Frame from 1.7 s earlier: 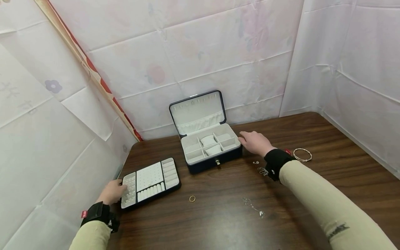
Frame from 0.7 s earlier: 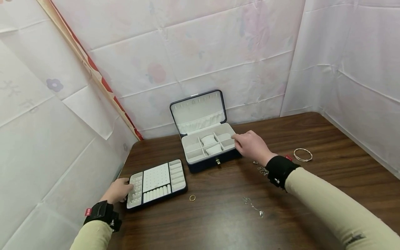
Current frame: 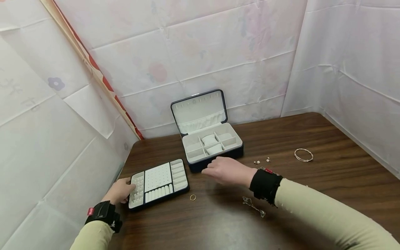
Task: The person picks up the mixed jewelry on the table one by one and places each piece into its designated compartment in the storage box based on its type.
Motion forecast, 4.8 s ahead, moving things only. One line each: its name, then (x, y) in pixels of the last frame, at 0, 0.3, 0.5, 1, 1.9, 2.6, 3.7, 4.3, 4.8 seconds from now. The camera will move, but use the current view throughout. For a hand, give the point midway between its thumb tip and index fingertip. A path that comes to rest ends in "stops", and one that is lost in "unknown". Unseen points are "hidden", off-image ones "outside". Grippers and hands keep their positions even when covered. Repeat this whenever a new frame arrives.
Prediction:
small gold ring: (193, 197) (193, 197) (193, 197) (193, 197) hidden hidden hidden (201, 178) (200, 175)
left hand: (124, 184) (124, 184) (125, 184) (125, 184) (124, 185) (125, 185) (124, 186) (154, 165) (185, 174)
right hand: (201, 175) (195, 189) (192, 197) (194, 204) (193, 200) (196, 199) (199, 190) (201, 180) (200, 178)

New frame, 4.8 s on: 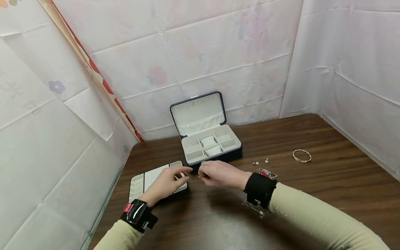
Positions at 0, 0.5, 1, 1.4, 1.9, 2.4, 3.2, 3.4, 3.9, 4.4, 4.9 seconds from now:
navy jewelry tray with white compartments: (157, 185) (157, 185) (157, 185) (157, 185) (157, 185) (157, 185) (158, 185) (159, 187) (160, 189) (162, 194) (174, 195)
left hand: (185, 175) (185, 182) (177, 187) (160, 187) (133, 184) (129, 186) (125, 186) (126, 187) (128, 186) (131, 189) (141, 193)
right hand: (199, 179) (199, 179) (194, 179) (191, 179) (190, 180) (191, 181) (192, 181) stops

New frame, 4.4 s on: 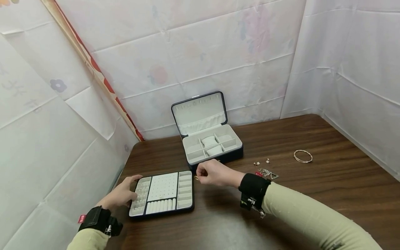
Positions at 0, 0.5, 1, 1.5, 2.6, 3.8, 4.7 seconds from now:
navy jewelry tray with white compartments: (162, 194) (175, 195) (183, 195) stops
left hand: (132, 188) (142, 192) (148, 192) (150, 194) stops
right hand: (195, 180) (195, 180) (197, 180) (197, 182) (189, 196) (192, 204) (191, 207)

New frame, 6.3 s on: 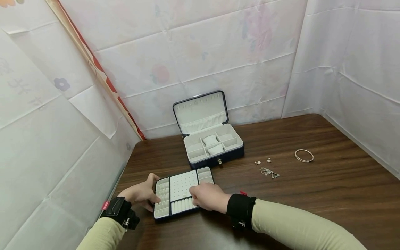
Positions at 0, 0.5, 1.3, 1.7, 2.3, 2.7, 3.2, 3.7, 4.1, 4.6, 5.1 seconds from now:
navy jewelry tray with white compartments: (185, 193) (184, 193) (186, 193) (185, 193) (188, 193) (203, 188) (206, 188) stops
left hand: (153, 192) (154, 192) (154, 192) (154, 192) (156, 192) (169, 187) (172, 186) (176, 184) stops
right hand: (191, 202) (191, 202) (209, 173) (240, 160) (254, 173) (254, 182) (259, 164) (247, 164) stops

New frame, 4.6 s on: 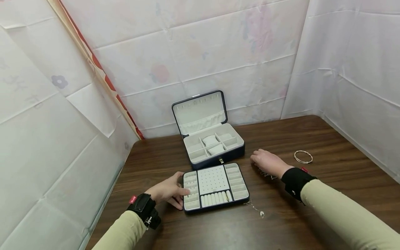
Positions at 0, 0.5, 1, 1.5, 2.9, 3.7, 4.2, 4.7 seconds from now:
pearl stud earring: hidden hidden hidden hidden (234, 164) (227, 178) (226, 182) (225, 183)
right hand: (250, 164) (249, 163) (248, 162) (245, 157) (229, 165) (223, 178) (221, 183) (220, 184)

